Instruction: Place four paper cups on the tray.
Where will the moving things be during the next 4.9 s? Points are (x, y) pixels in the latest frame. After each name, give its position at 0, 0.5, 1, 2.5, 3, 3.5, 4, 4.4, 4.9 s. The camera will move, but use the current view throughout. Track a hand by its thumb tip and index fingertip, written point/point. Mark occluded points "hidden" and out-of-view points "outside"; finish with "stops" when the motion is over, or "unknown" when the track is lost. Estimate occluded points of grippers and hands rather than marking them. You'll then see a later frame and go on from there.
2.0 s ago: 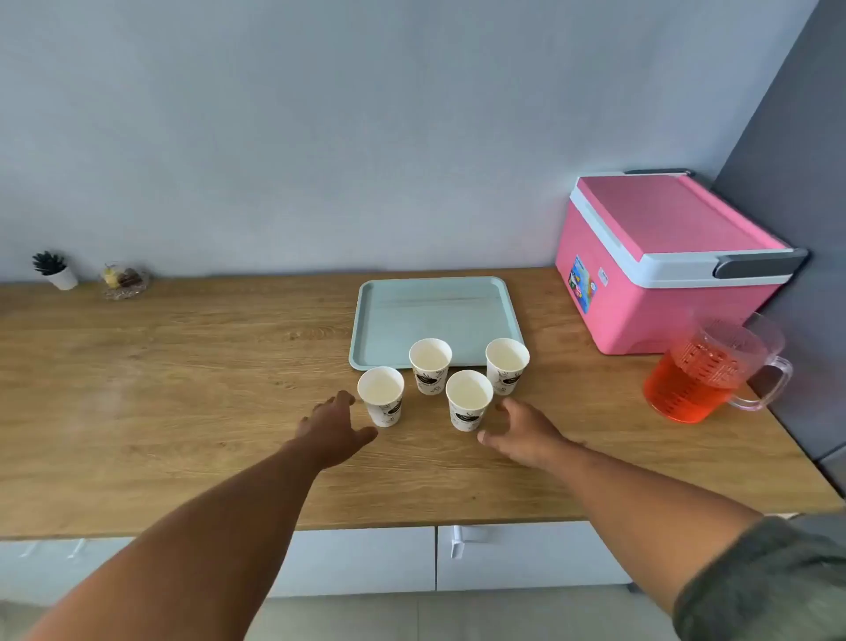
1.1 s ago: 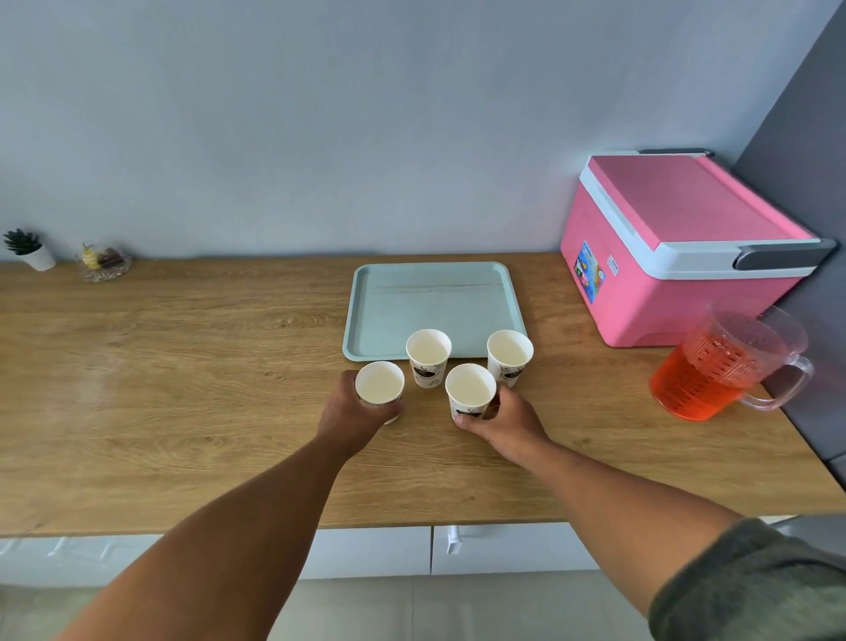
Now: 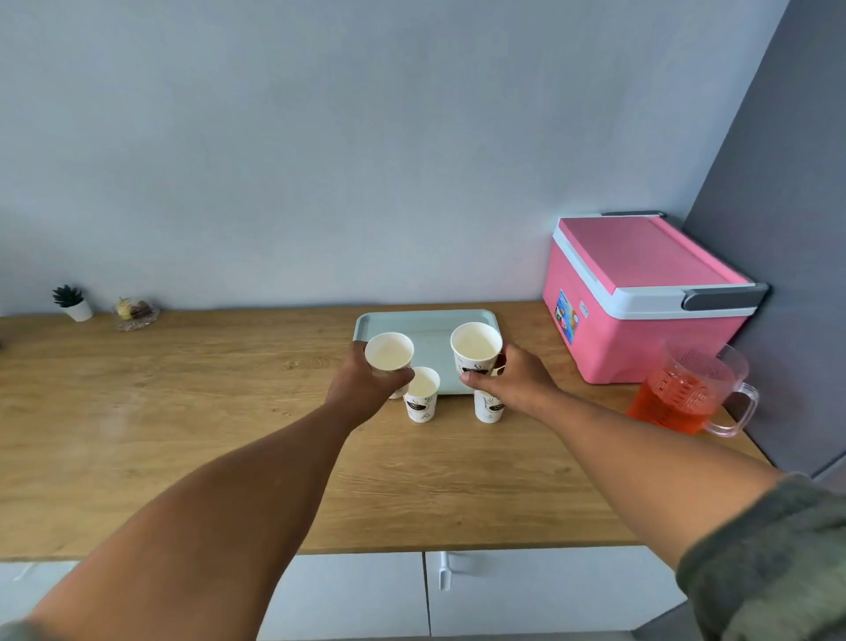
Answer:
white paper cup: (390, 359) (405, 334) (391, 313) (406, 313) stops
white paper cup: (476, 352) (477, 330) (458, 313) (450, 314) stops
left hand: (413, 371)/(379, 350) (429, 342)/(392, 323) (407, 319)/(381, 305) (420, 323)/(398, 309) (416, 331)/(392, 314) (395, 350)/(378, 333) (382, 377)/(370, 357) (394, 413)/(380, 382) (432, 411)/(405, 379)
right hand: (462, 376)/(482, 355) (465, 351)/(482, 332) (445, 329)/(462, 318) (442, 330)/(455, 320) (447, 338)/(466, 325) (482, 342)/(499, 334) (517, 385)/(524, 374) (518, 420)/(525, 397) (485, 423)/(502, 394)

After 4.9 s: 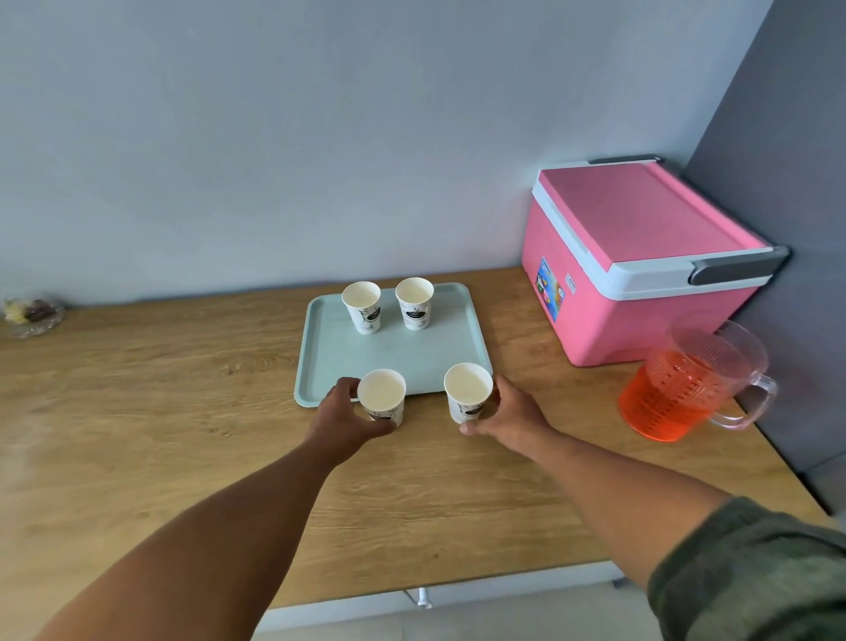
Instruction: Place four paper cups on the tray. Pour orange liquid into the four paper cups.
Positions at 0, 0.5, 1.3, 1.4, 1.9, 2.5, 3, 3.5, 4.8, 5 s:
white paper cup: (383, 397) (363, 369) (361, 345) stops
white paper cup: (468, 391) (445, 364) (424, 341) stops
clear plastic measuring pitcher: (686, 383) (686, 383) (686, 383) (686, 383) (686, 383) (686, 383) (686, 383) (686, 383) (668, 383) (665, 383)
left hand: (397, 426)/(364, 387) (377, 388)/(351, 357) (376, 360)/(349, 334) (376, 359)/(349, 334) (376, 362)/(349, 336) (352, 391)/(325, 363) (356, 413)/(349, 394) (455, 422)/(448, 404) (663, 416)/(636, 356) (680, 418)/(647, 359)
right hand: (461, 434)/(480, 394) (429, 390)/(452, 365) (408, 363)/(429, 342) (407, 362)/(428, 340) (407, 361)/(426, 340) (447, 377)/(458, 355) (489, 400)/(496, 390) (596, 450)/(603, 449) (766, 383)/(749, 411) (768, 381)/(749, 408)

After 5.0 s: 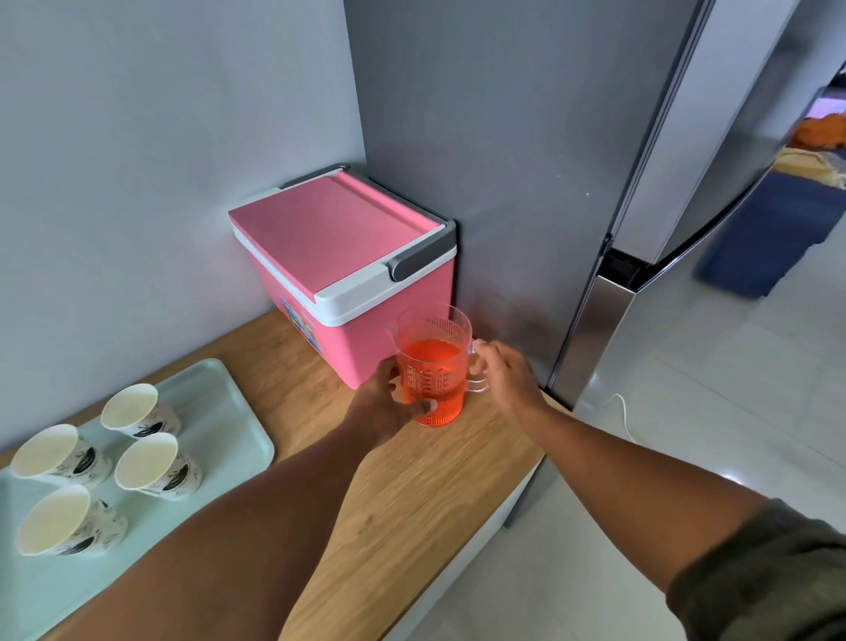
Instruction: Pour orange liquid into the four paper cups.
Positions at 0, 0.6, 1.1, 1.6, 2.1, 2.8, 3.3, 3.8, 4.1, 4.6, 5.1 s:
white paper cup: (70, 523) (70, 523) (70, 523) (70, 523) (70, 523) (71, 522) (73, 521) (43, 547) (33, 570) (56, 572) (78, 567)
clear plastic measuring pitcher: (432, 366) (421, 394) (349, 436) (251, 479) (189, 501) (166, 536) (139, 590) (132, 565) (123, 564) (149, 588) (158, 607)
left hand: (438, 405)/(401, 359) (418, 436)/(388, 380) (336, 490)/(316, 418) (148, 607)/(135, 578) (38, 628)/(5, 611) (77, 563)/(35, 529) (64, 556)/(50, 515) (36, 583)/(18, 539) (25, 615)/(5, 561) (45, 626)/(20, 564) (62, 615)/(47, 553)
right hand: (480, 341)/(478, 370) (465, 371)/(463, 390) (397, 406)/(384, 438) (289, 435)/(294, 470) (226, 429)/(198, 472) (202, 481)/(187, 502) (174, 553)/(163, 601) (181, 517)/(135, 612) (163, 512)/(142, 594) (131, 523)/(160, 572) (117, 527)/(148, 584)

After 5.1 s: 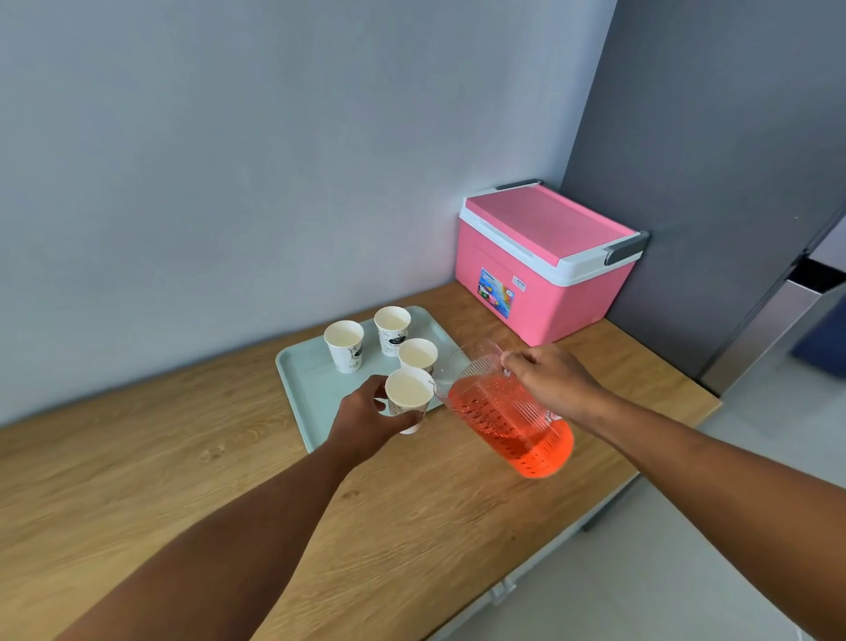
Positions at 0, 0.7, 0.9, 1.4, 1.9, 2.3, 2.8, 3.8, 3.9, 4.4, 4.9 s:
white paper cup: (410, 398) (405, 404) (401, 406) (401, 403) (401, 402) (405, 401) (407, 400) (354, 379) (350, 378) (357, 379) (359, 380)
clear plastic measuring pitcher: (508, 414) (504, 408) (505, 406) (504, 408) (502, 409) (507, 411) (501, 417) (488, 399) (493, 395) (496, 393) (510, 389)
left hand: (421, 416)/(395, 383) (417, 423)/(391, 391) (412, 424)/(386, 393) (414, 420)/(387, 390) (415, 418)/(388, 389) (420, 418)/(394, 389) (422, 414)/(397, 385) (373, 391)/(345, 374) (371, 388)/(342, 375) (376, 387)/(345, 374) (411, 408)/(380, 417)
right hand: (506, 353)/(530, 386) (486, 343)/(505, 367) (484, 340)/(500, 363) (483, 343)/(496, 367) (475, 341)/(488, 364) (481, 344)/(501, 371) (491, 340)/(488, 358) (510, 346)/(523, 368) (518, 343)/(521, 368) (527, 347)/(525, 371) (536, 341)/(547, 371)

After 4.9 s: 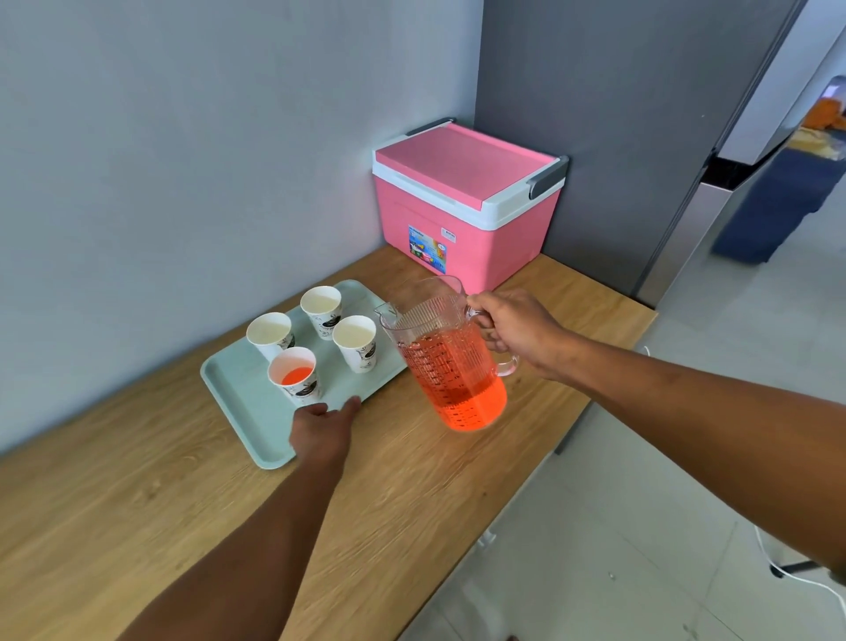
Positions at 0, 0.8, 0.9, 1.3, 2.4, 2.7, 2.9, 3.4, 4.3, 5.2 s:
white paper cup: (356, 342) (361, 337) (370, 337) (387, 346) (390, 357) (391, 356) (392, 358) (393, 359) (369, 339) (357, 335)
clear plastic measuring pitcher: (448, 355) (497, 340) (498, 339) (483, 345) (487, 359) (492, 361) (492, 361) (495, 366) (464, 333) (467, 331)
left hand: (357, 393)/(328, 409) (386, 342)/(343, 339) (394, 344)/(353, 337) (410, 358)/(372, 343) (412, 370)/(373, 352) (414, 369)/(375, 352) (414, 371)/(376, 352) (415, 372)/(376, 354) (393, 345)/(355, 340) (382, 340)/(345, 336)
right hand: (466, 297)/(482, 328) (510, 288)/(530, 310) (508, 286)/(529, 307) (468, 287)/(494, 306) (442, 291)/(465, 310) (444, 292)/(467, 314) (448, 293)/(467, 316) (455, 295)/(477, 319) (487, 276)/(508, 297) (499, 282)/(520, 306)

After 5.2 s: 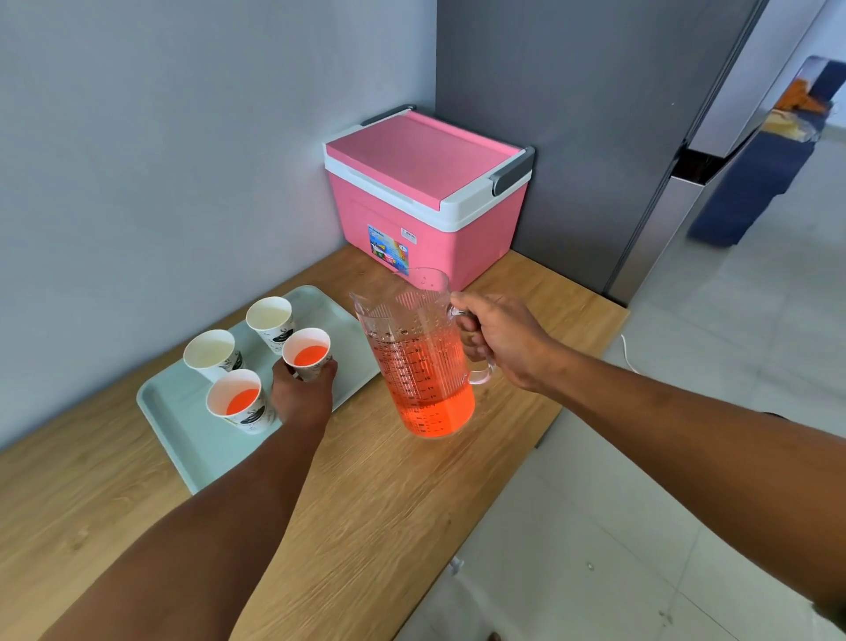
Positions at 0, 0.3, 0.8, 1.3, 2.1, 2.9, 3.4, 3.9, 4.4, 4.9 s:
white paper cup: (214, 355) (214, 355) (214, 355) (214, 355) (212, 355) (118, 405) (236, 475) (319, 430) (339, 421) (341, 425)
clear plastic measuring pitcher: (418, 355) (414, 363) (417, 369) (374, 388) (338, 410) (345, 414) (358, 415) (414, 435) (449, 444) (454, 443)
left hand: (335, 358)/(294, 355) (333, 361)/(292, 355) (346, 380)/(297, 378) (227, 483)/(222, 470) (224, 375)/(179, 346) (144, 406)/(90, 389) (269, 480)/(213, 454) (348, 441)/(301, 411) (364, 441)/(318, 403) (366, 446)/(323, 406)
right hand: (453, 299)/(474, 328) (445, 304)/(466, 335) (441, 307)/(464, 342) (399, 324)/(410, 352) (373, 349)/(385, 379) (372, 344)/(389, 376) (362, 346)/(365, 370) (368, 351)/(390, 381) (396, 354)/(418, 381) (394, 358)/(416, 380)

